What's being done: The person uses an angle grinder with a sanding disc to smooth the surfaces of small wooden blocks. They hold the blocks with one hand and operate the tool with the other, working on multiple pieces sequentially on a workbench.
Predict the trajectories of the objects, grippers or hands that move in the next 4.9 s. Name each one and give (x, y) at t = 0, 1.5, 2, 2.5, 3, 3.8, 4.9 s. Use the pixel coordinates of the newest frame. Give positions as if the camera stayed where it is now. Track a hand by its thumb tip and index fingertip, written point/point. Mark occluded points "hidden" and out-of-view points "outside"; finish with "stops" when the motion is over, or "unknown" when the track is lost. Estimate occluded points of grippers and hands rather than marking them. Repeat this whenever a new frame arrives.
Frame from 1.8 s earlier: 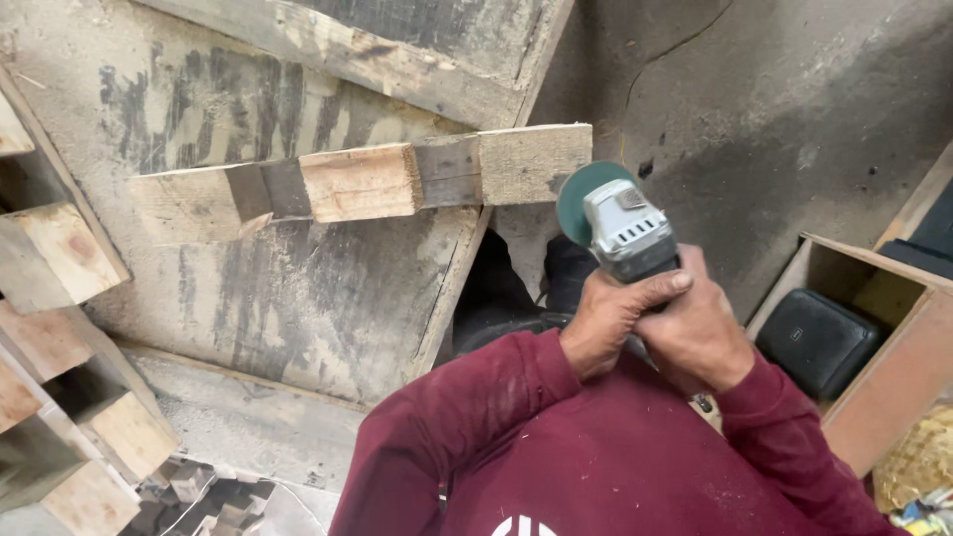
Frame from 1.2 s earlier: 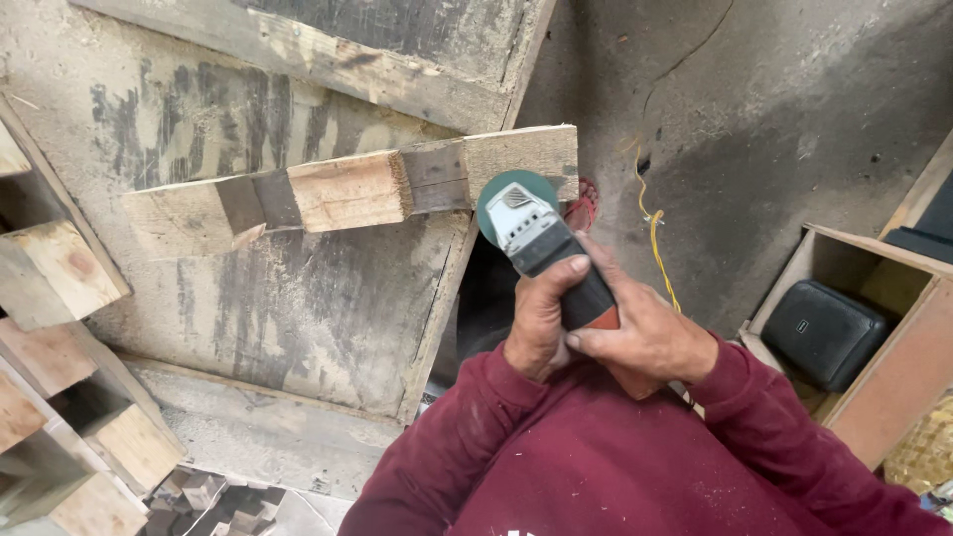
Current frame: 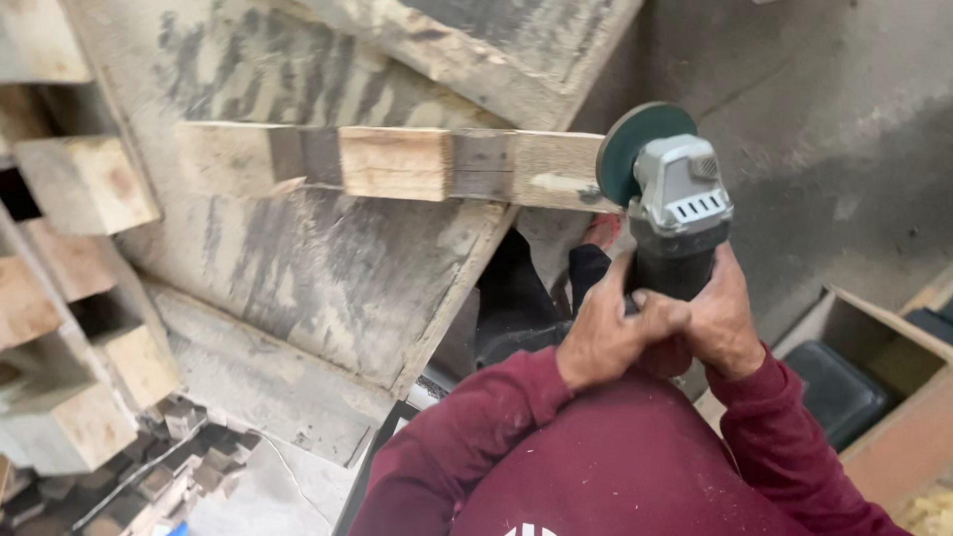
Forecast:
orange and black angle grinder: (675, 238) (446, 124) (405, 125) (366, 132) (392, 130) (593, 186) (732, 222)
wooden plank with three blocks: (396, 162) (406, 161) (348, 180) (262, 138) (260, 137) (301, 102) (392, 132)
left hand: (681, 316)/(658, 239) (388, 166)/(398, 110) (374, 211)/(313, 163) (293, 128)/(217, 143) (412, 323)/(388, 229) (448, 225)/(482, 154) (635, 339)/(670, 246)
right hand: (641, 295)/(673, 222) (429, 172)/(443, 133) (392, 182)/(404, 128) (358, 191)/(369, 137) (379, 181)/(395, 134) (567, 228)/(583, 180) (709, 249)/(704, 210)

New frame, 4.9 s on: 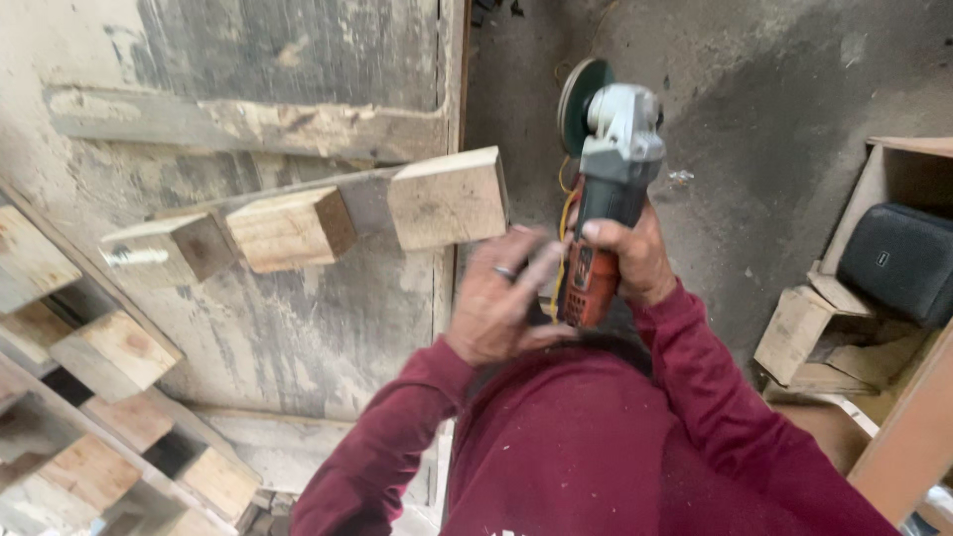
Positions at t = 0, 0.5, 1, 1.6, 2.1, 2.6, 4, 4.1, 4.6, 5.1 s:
orange and black angle grinder: (610, 191) (613, 191) (605, 213) (604, 239) (592, 254) (600, 242) (576, 284) (575, 285) (577, 275) (575, 263)
left hand: (573, 336)/(555, 242) (589, 314)/(605, 284) (601, 313)/(561, 266) (624, 247)/(625, 236) (622, 274)/(611, 255) (529, 272)/(514, 249) (462, 154)/(456, 168) stops
right hand: (593, 230)/(585, 186) (592, 216)/(580, 194) (582, 238)/(584, 204) (598, 279)/(602, 215) (591, 295)/(588, 232) (588, 272)/(586, 233) (559, 306)/(555, 272) (559, 307)/(555, 270) (565, 286)/(558, 260) (567, 280)/(561, 247)

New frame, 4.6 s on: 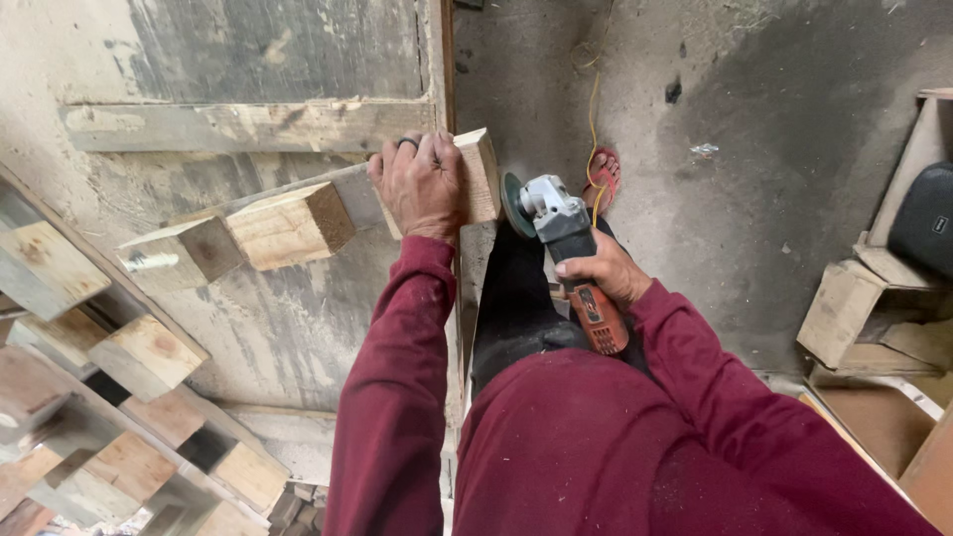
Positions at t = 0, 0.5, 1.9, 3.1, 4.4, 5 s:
orange and black angle grinder: (570, 253) (569, 241) (567, 217) (572, 221) (561, 212) (567, 204)
right hand: (557, 265)/(552, 239) (560, 259)/(555, 225) (559, 236)/(552, 205) (563, 231)/(556, 221) (554, 240)/(550, 207) (556, 224)/(551, 194)

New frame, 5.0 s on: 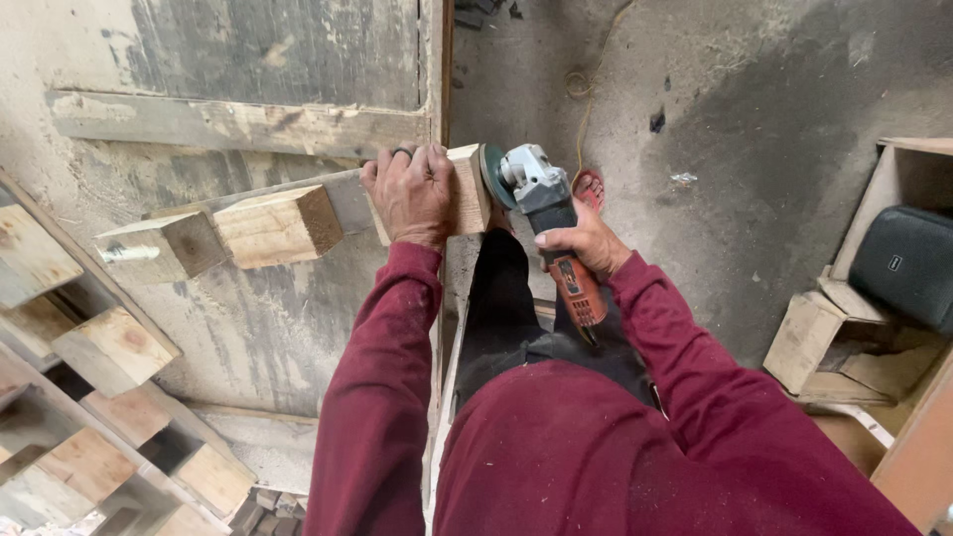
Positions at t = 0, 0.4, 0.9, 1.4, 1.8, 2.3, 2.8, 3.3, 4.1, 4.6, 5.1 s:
orange and black angle grinder: (552, 222) (551, 239) (549, 276) (551, 254) (554, 251) (547, 221) (546, 214) (551, 224) (551, 226) (553, 249) (552, 256)
right hand: (541, 240)/(538, 211) (541, 259)/(538, 233) (542, 298)/(536, 264) (539, 269)/(537, 240) (542, 264)/(539, 238) (540, 243)/(538, 220) (541, 233)/(537, 211) (541, 241)/(542, 215) (544, 240)/(539, 215) (544, 265)/(542, 243) (542, 276)/(545, 253)

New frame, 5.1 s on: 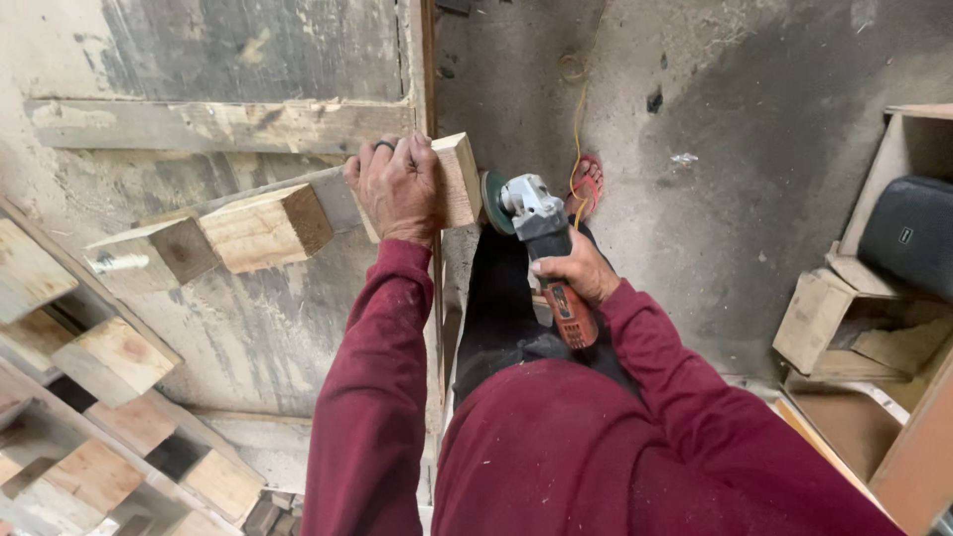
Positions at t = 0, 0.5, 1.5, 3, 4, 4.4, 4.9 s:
orange and black angle grinder: (546, 247) (543, 229) (585, 215) (263, 52) outside (320, 35) (295, 16)
left hand: (419, 138)/(421, 156) (420, 141)/(419, 156) (416, 209)/(402, 193) (314, 144)/(262, 127) (295, 38)/(338, 40) (289, 5)/(311, 1) outside
right hand: (537, 268)/(539, 244) (536, 251)/(531, 224) (570, 248)/(565, 204) (231, 94)/(232, 42) (320, 25)/outside (326, 69)/outside (314, 57)/outside

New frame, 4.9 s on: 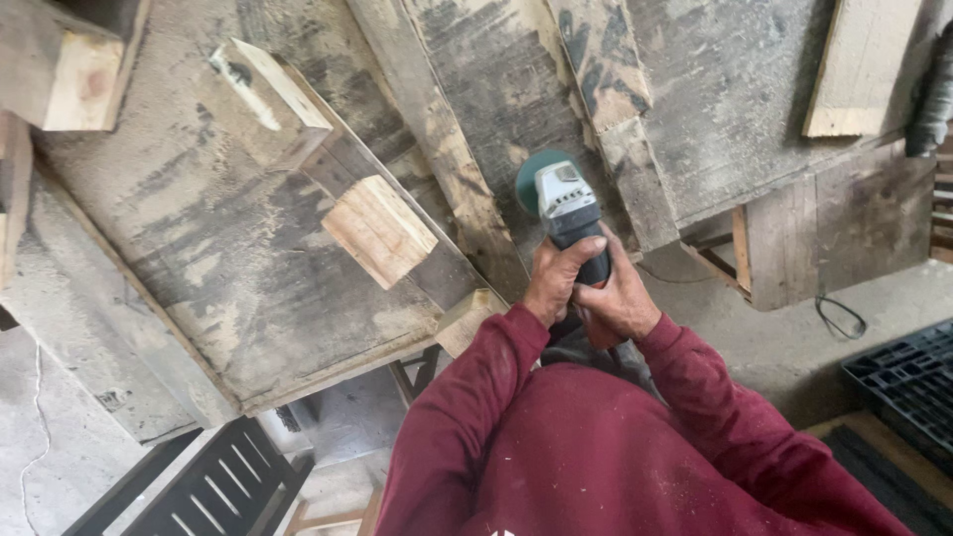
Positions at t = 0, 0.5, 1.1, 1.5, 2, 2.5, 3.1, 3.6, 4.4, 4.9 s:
orange and black angle grinder: (578, 238) (643, 228) (641, 222) (626, 215) (577, 169) (592, 168) stops
wooden plank with three blocks: (381, 231) (381, 231) (381, 231) (381, 231) (381, 231) (386, 238) (318, 249) (215, 218) outside outside
left hand: (595, 244)/(592, 228) (665, 224)/(663, 214) (664, 216)/(662, 209) (647, 211)/(646, 203) (523, 237)/(492, 216) (389, 198)/(334, 188) (273, 229)/(269, 226) (236, 264)/(163, 226) (67, 47)/outside outside
right hand: (569, 288)/(593, 219) (631, 266)/(658, 207) (635, 257)/(664, 193) (618, 253)/(650, 187) (565, 217)/(591, 157) (484, 348)/(496, 295) (435, 341)/(468, 302) (225, 204)/(242, 141) (53, 47)/outside outside

